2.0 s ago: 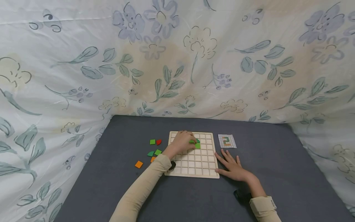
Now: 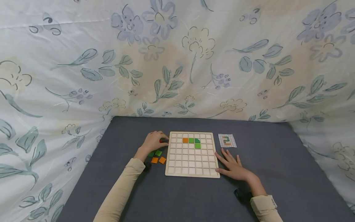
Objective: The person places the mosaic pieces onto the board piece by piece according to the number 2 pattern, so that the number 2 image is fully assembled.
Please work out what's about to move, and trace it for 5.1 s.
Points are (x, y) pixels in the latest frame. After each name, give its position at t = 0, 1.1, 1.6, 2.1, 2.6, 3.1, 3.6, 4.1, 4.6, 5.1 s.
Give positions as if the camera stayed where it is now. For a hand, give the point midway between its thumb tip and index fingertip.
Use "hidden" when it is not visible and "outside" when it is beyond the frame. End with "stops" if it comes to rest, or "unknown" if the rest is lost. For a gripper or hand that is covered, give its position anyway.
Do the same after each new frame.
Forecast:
dark green quarter-circle tile: (151, 154) (151, 154) (152, 155) (152, 153) (152, 153) (151, 152) (151, 152) (153, 151) (159, 149) (168, 150)
left hand: (169, 143) (155, 149) (154, 154) (153, 155) (154, 155) (153, 154) (152, 153) (155, 152) (161, 150) (169, 150)

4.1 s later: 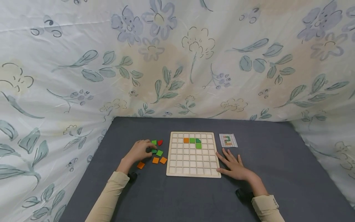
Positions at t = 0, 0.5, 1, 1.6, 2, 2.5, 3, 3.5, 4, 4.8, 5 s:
dark green quarter-circle tile: (154, 152) (160, 149) (168, 150) (176, 150) (181, 150) (188, 150) (191, 150) (195, 152) (196, 152) stops
left hand: (156, 152) (162, 150) (170, 150) (178, 150) (182, 150) (189, 149) (193, 150) (197, 151) (198, 152) (198, 154) (199, 155)

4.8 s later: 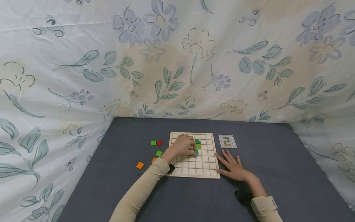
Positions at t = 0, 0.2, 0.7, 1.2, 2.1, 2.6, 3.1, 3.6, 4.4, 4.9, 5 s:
light green square tile: (153, 143) (153, 143) (153, 143) (153, 143) (153, 143) (153, 143) (153, 143) (153, 143) (153, 143) (158, 142) (160, 142)
left hand: (197, 154) (198, 155) (199, 154) (197, 152) (183, 147) (174, 145) (163, 144) (157, 143) (153, 144) (158, 144) (160, 143)

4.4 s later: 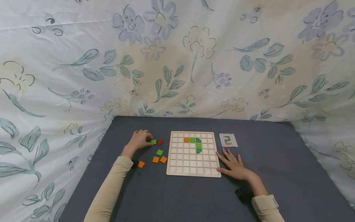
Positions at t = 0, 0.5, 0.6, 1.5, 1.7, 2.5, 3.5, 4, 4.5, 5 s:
light green square tile: (154, 142) (158, 141) (161, 141) (173, 142) (175, 143) (186, 145) (193, 150) stops
left hand: (154, 143) (159, 143) (161, 142) (174, 144) (176, 145) (187, 147) (194, 152) (194, 152) (191, 151) (183, 148)

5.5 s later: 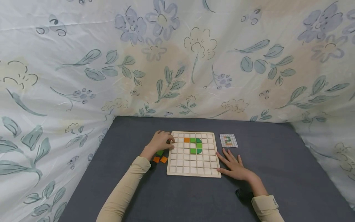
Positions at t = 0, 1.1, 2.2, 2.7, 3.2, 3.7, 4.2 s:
red quarter-circle tile: hidden (161, 141) (162, 141) (162, 142) (164, 142) (169, 142) (176, 145)
left hand: (176, 146) (163, 143) (163, 143) (163, 144) (165, 143) (171, 143) (178, 146)

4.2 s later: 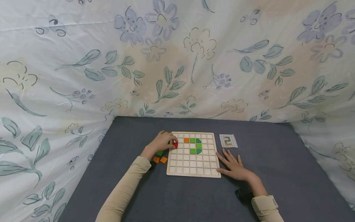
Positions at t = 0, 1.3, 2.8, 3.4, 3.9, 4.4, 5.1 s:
red quarter-circle tile: (175, 145) (184, 151) (186, 149) stops
left hand: (178, 146) (186, 151) (186, 151) (187, 151) (188, 152) (186, 151) (176, 151)

